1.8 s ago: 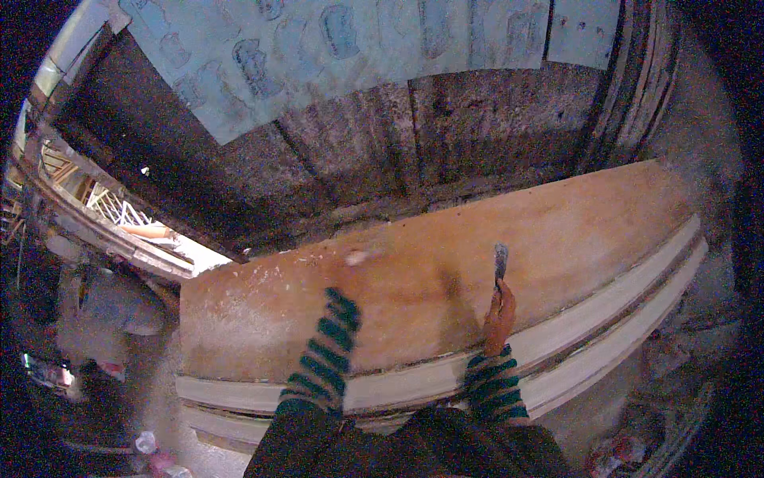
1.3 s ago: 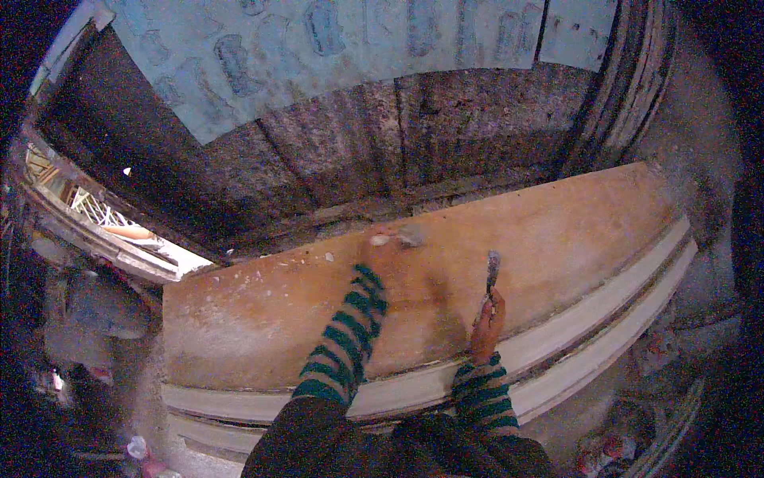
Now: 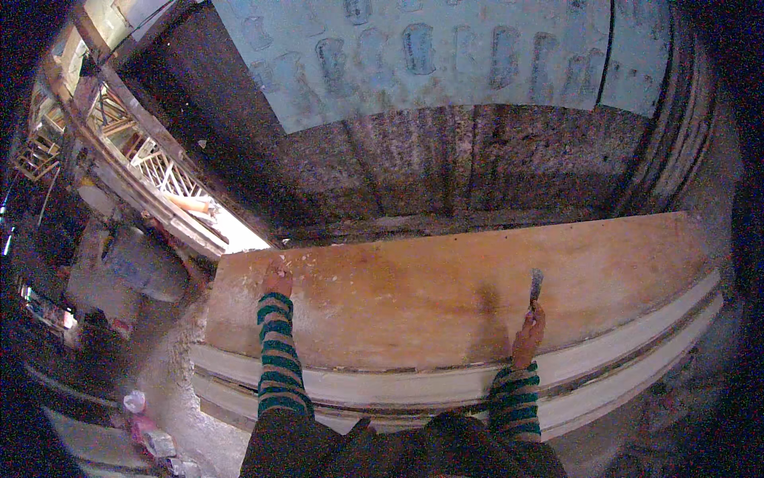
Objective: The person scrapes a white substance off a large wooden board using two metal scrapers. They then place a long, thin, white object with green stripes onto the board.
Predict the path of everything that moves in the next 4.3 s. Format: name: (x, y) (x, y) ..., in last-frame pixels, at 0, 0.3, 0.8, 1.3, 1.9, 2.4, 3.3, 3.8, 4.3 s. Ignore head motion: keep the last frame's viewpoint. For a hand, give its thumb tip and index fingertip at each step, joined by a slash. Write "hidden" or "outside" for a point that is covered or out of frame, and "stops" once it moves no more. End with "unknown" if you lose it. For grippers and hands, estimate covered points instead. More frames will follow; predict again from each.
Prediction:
white-handled scraper: (283, 265) (395, 243) (277, 264) (468, 272) (324, 299) (413, 295) (353, 317) (230, 311) (259, 326)
dark-handled metal scraper: (535, 289) (538, 291) (538, 290) (548, 291) (532, 285) (539, 279) (351, 330) (358, 350) (372, 354)
left hand: (298, 266)/(295, 263) (411, 263)/(409, 259) (295, 268)/(291, 263) (463, 278)/(460, 271) (327, 298)/(322, 292) (409, 301)/(403, 292) (344, 317)/(340, 311) (233, 313)/(229, 309) (257, 327)/(254, 324)
right hand: (530, 312)/(532, 304) (532, 312)/(534, 304) (532, 312)/(535, 305) (538, 313)/(543, 305) (532, 307)/(534, 297) (541, 302)/(545, 293) (356, 352)/(366, 337) (368, 368)/(375, 354) (383, 367)/(391, 358)

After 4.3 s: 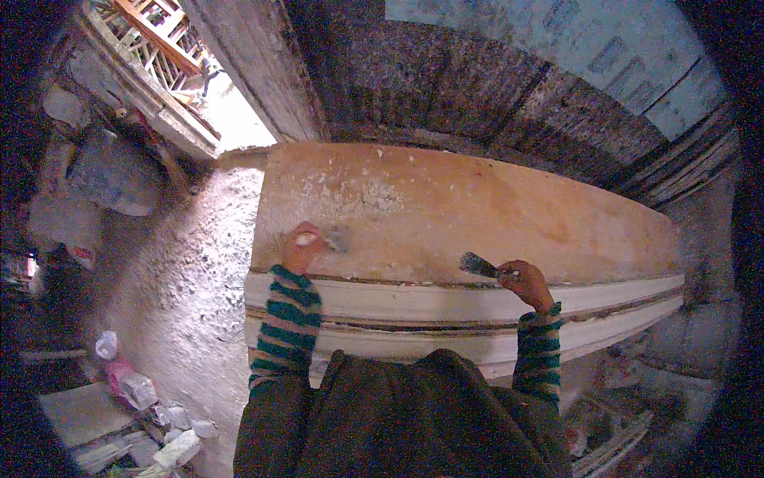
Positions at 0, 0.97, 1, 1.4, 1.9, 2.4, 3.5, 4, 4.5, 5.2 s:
white-handled scraper: (327, 239) (273, 257) (262, 255) (282, 256) (226, 239) (379, 234) (256, 246) (336, 230) (304, 256) (383, 250)
dark-handled metal scraper: (483, 268) (487, 256) (487, 256) (432, 255) (420, 229) (355, 190) (342, 215) (456, 238) (435, 236) (422, 210)
left hand: (324, 240)/(320, 236) (275, 257)/(270, 256) (256, 254)/(251, 254) (271, 256)/(266, 249) (226, 244)/(223, 239) (374, 229)/(371, 221) (249, 249)/(243, 247) (331, 229)/(326, 225) (300, 267)/(292, 263) (378, 259)/(374, 256)
right hand: (499, 280)/(502, 272) (501, 275)/(504, 265) (500, 274)/(502, 264) (449, 267)/(451, 258) (432, 241)/(434, 236) (371, 197)/(375, 190) (355, 220)/(358, 214) (471, 248)/(474, 242) (446, 251)/(452, 249) (424, 223)/(433, 220)

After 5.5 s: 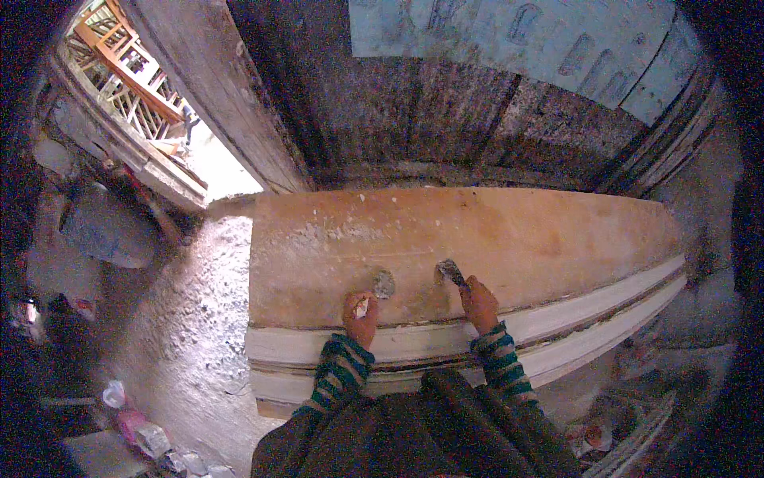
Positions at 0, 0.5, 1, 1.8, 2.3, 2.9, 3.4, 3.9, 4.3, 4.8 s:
white-handled scraper: (377, 290) (374, 290) (373, 291) (372, 292) (373, 291) (379, 292) (373, 294) (380, 294) (406, 264) (390, 224)
dark-handled metal scraper: (454, 275) (432, 239) (438, 239) (462, 243) (465, 249) (448, 196) (450, 216) (380, 234) (446, 227) (492, 255)
left hand: (374, 302)/(369, 299) (370, 299)/(367, 298) (366, 301)/(363, 299) (367, 300)/(364, 298) (367, 301)/(366, 299) (375, 301)/(373, 299) (374, 304)/(370, 301) (377, 303)/(375, 299) (403, 270)/(402, 267) (391, 230)/(388, 224)
right hand: (458, 286)/(464, 285) (436, 249)/(443, 249) (444, 249)/(451, 248) (465, 258)/(471, 256) (469, 262)/(477, 261) (449, 204)/(456, 201) (467, 227)/(472, 222) (389, 240)/(389, 234) (461, 238)/(465, 231) (503, 273)/(504, 268)

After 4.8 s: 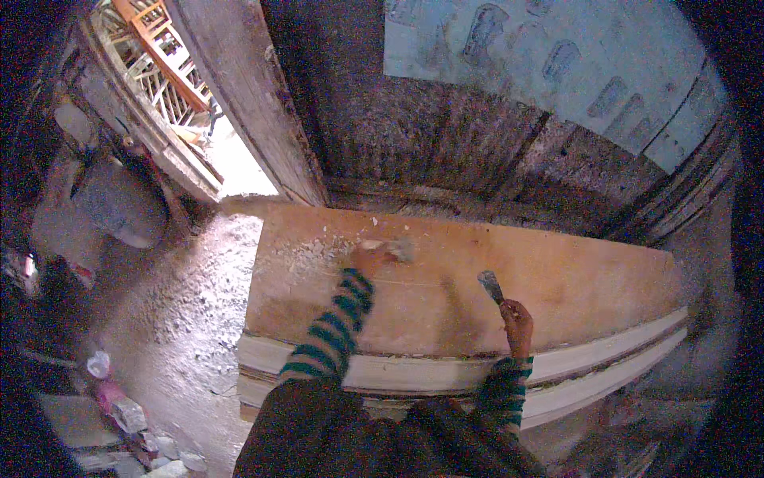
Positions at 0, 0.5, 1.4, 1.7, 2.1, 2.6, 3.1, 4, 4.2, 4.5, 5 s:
white-handled scraper: (392, 249) (303, 295) (398, 263) (282, 265) (365, 288) (336, 305) (351, 305) (343, 304) (346, 303) (339, 301) (423, 240)
dark-handled metal scraper: (493, 289) (436, 277) (484, 288) (466, 279) (366, 243) (368, 241) (425, 233) (464, 238) (468, 234) (347, 231) (497, 251)
left hand: (392, 255)/(390, 248) (295, 303)/(291, 298) (398, 260)/(394, 249) (288, 268)/(287, 258) (359, 285)/(356, 280) (331, 310)/(329, 310) (347, 311)/(346, 307) (341, 311)/(338, 310) (343, 310)/(339, 309) (338, 305)/(338, 300) (422, 236)/(429, 235)
right hand: (503, 308)/(504, 304) (451, 283)/(453, 282) (496, 302)/(499, 299) (479, 290)/(481, 285) (380, 242)/(387, 238) (382, 245)/(388, 239) (440, 235)/(445, 231) (476, 245)/(480, 243) (480, 237)/(482, 236) (362, 238)/(364, 230) (506, 270)/(509, 264)

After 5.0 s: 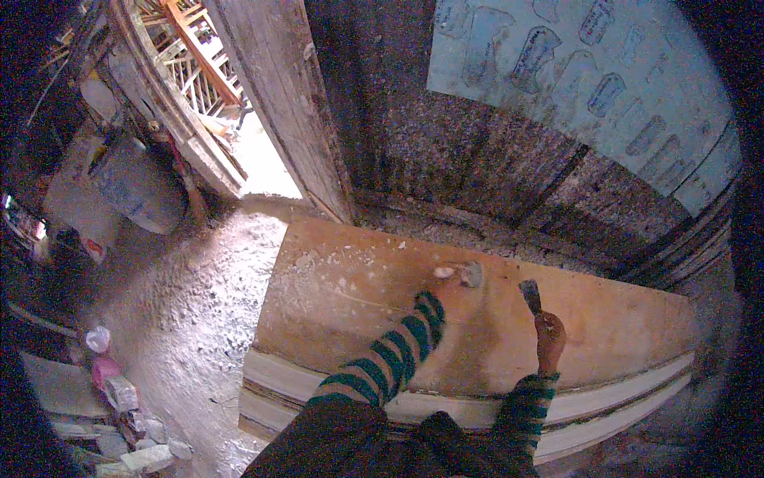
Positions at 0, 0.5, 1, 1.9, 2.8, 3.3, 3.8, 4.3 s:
white-handled scraper: (462, 274) (272, 252) (406, 262) (317, 341) stops
dark-handled metal scraper: (532, 300) (501, 317) (510, 317) (396, 305) (399, 304) (386, 312) (403, 330) (394, 334)
left hand: (462, 270)/(469, 270) (274, 253)/(272, 248) (406, 254)/(402, 251) (313, 346)/(306, 345) (316, 339)/(311, 335) (314, 343)/(309, 339) (315, 346)/(304, 338) (319, 348)/(314, 343)
right hand: (538, 320)/(541, 315) (509, 337)/(514, 331) (517, 339)/(522, 333) (406, 317)/(411, 313) (407, 316)/(414, 312) (394, 323)/(404, 322) (414, 343)/(419, 338) (404, 347)/(410, 339)

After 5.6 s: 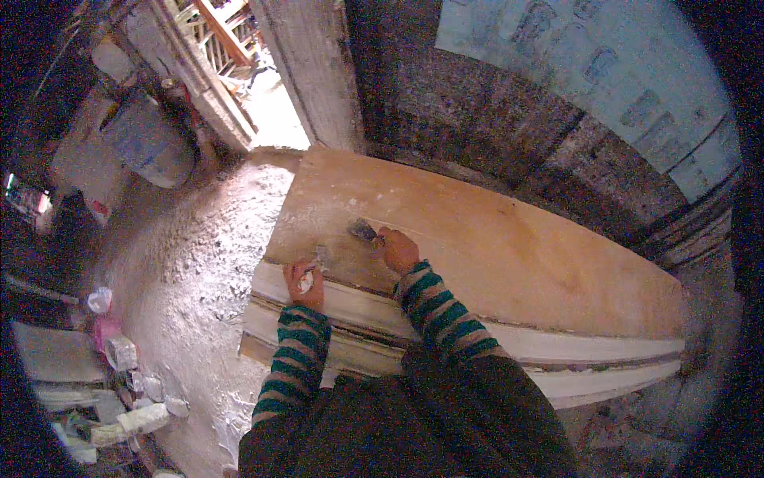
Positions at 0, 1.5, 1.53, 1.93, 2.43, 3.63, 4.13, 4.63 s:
dark-handled metal scraper: (365, 233) (438, 217) (423, 214) (373, 202) (372, 205) (378, 220) (373, 221) (366, 219)
left hand: (317, 271)/(313, 267) (324, 282)/(318, 275) (324, 283)/(319, 276) (326, 279)/(320, 273) stops
right hand: (375, 242)/(382, 240) (453, 220)/(459, 218) (437, 217)/(443, 215) (384, 205)/(396, 202) (385, 211)/(394, 208) (388, 225)/(397, 226) (383, 227)/(393, 226) (377, 227)/(386, 224)

